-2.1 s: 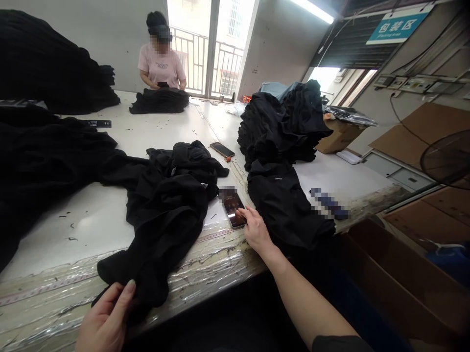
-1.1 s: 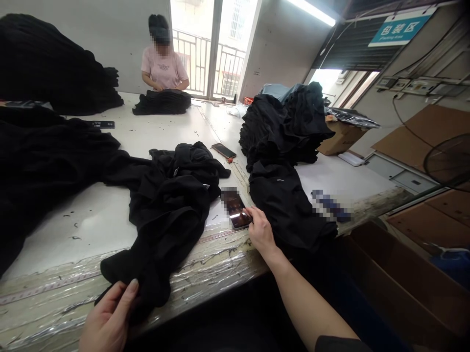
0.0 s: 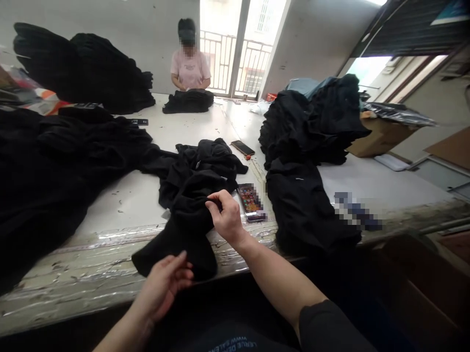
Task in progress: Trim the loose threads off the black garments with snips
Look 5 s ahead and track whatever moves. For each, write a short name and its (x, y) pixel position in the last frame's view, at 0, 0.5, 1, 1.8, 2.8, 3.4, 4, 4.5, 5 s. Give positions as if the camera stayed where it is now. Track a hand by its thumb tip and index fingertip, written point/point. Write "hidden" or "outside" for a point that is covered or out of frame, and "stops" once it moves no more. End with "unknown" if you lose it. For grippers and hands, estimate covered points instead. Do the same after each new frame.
thread snips: (219, 205) (244, 211) (261, 214) (262, 213) (187, 253) (197, 227) (188, 237) stops
left hand: (186, 251)/(182, 261) (155, 237)/(158, 240) (158, 246)/(161, 245) (161, 246)/(162, 246) (141, 228)/(149, 230) (162, 233)/(164, 236) (172, 232)/(177, 237) (174, 232)/(179, 237) (176, 233)/(180, 240)
right hand: (208, 200)/(208, 200) (266, 206)/(261, 200) (264, 215)/(256, 207) (266, 217)/(258, 204) (182, 257)/(179, 256) (200, 229)/(195, 224) (193, 237)/(185, 235) (192, 237)/(184, 236) (183, 242)/(182, 235)

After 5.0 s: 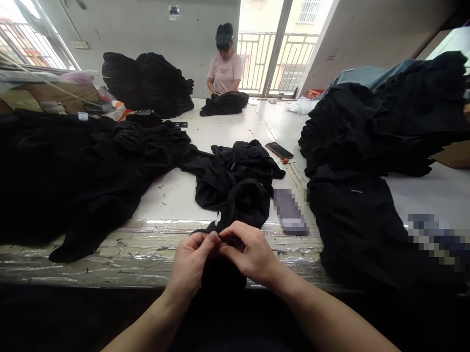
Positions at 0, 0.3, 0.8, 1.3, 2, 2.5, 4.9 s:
black garment with white label: (236, 199) (239, 199) (239, 198) (236, 199) (235, 200) (235, 200) (236, 184)
thread snips: (229, 241) (242, 230) (237, 240) (236, 240) (233, 241) (234, 236) (232, 225)
left hand: (217, 234)/(219, 242) (225, 242)/(225, 230) (227, 238)/(229, 247) (219, 234)/(222, 244) (214, 235)/(218, 244) (215, 236)/(216, 248) unknown
right hand: (223, 245)/(221, 237) (228, 233)/(229, 243) (232, 235)/(229, 242) (237, 245)/(231, 239) (233, 245)/(226, 239) (235, 238)/(228, 237) (229, 222)/(227, 220)

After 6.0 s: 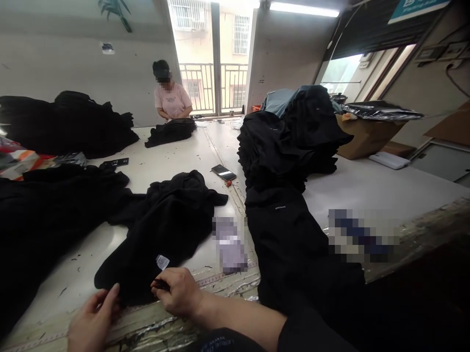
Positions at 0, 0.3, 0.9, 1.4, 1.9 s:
thread snips: (162, 286) (152, 299) (238, 264) (232, 247) (234, 241)
right hand: (152, 295)/(152, 290) (145, 308)/(143, 302) (230, 262)/(226, 263) (231, 247)/(225, 239) (240, 247)/(227, 232)

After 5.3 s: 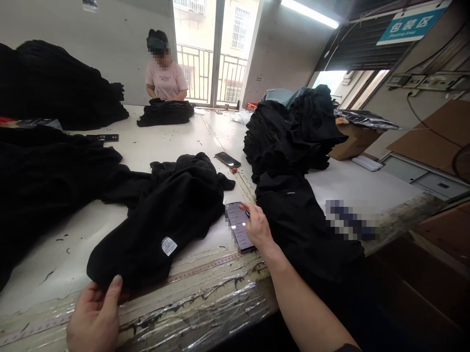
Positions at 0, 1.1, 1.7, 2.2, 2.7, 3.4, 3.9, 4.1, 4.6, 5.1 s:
black garment with white label: (165, 217) (165, 211) (173, 210) (173, 210) (172, 210) (172, 211) (174, 209) (173, 211) (167, 217) (168, 217)
thread snips: (248, 213) hidden (249, 220) (248, 224) (250, 220) (247, 218) (229, 234) (219, 244) (179, 280) (175, 277)
left hand: (125, 274)/(114, 272) (106, 254)/(96, 240) (158, 248)/(154, 247) (156, 247)/(154, 245) (157, 247)/(154, 246) (157, 248)/(155, 248) (153, 247)/(151, 249) (147, 250)/(150, 250) (146, 274)/(149, 268) (148, 275)/(152, 271)
right hand: (252, 220)/(241, 205) (258, 224)/(249, 210) (255, 227)/(242, 213) (254, 227)/(240, 216) (256, 226)/(243, 214) (252, 223)/(241, 212) (250, 224)/(240, 211) (225, 236)/(219, 227) (179, 285)/(173, 277) (181, 277)/(174, 278)

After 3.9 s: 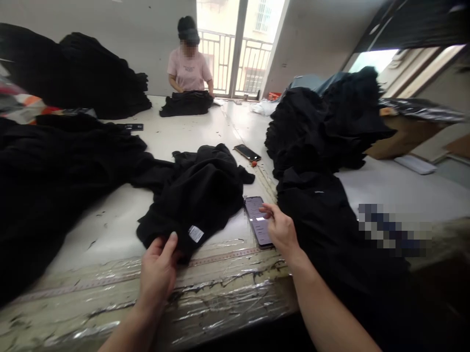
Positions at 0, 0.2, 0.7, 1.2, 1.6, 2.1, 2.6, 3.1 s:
black garment with white label: (197, 198) (196, 200) (191, 205) (192, 205) (192, 205) (192, 205) (192, 209) (195, 212)
thread snips: (249, 229) (239, 237) (202, 267) (199, 263) (197, 264) (208, 243) (221, 257) (223, 284)
left hand: (178, 233)/(175, 234) (173, 235)/(174, 235) (173, 257)/(175, 252) (174, 258)/(177, 255) (178, 262)/(185, 264) (178, 264)/(183, 263) (170, 263)/(170, 248) (149, 252)/(164, 250)
right hand: (271, 220)/(260, 206) (246, 230)/(239, 220) (203, 272)/(196, 263) (205, 265)/(197, 264) (200, 265)/(194, 259) (204, 252)/(206, 231) (199, 267)/(198, 248) (213, 286)/(205, 289)

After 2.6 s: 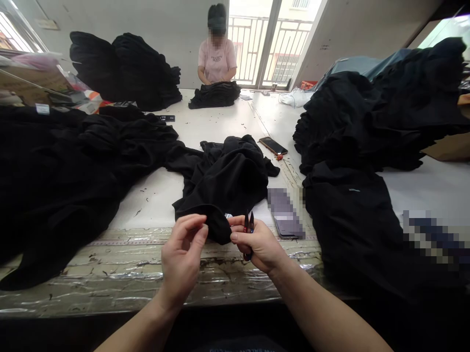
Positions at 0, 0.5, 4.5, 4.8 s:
black garment with white label: (225, 188) (225, 192) (226, 196) (226, 200)
thread snips: (248, 233) (248, 257) (302, 241) (285, 246)
left hand: (207, 228)/(206, 217) (186, 220)/(197, 222) (184, 123)/(196, 131) (173, 178)/(177, 179)
right hand: (229, 237)/(227, 223) (239, 257)/(232, 258) (294, 235)/(285, 231) (275, 242)/(270, 240)

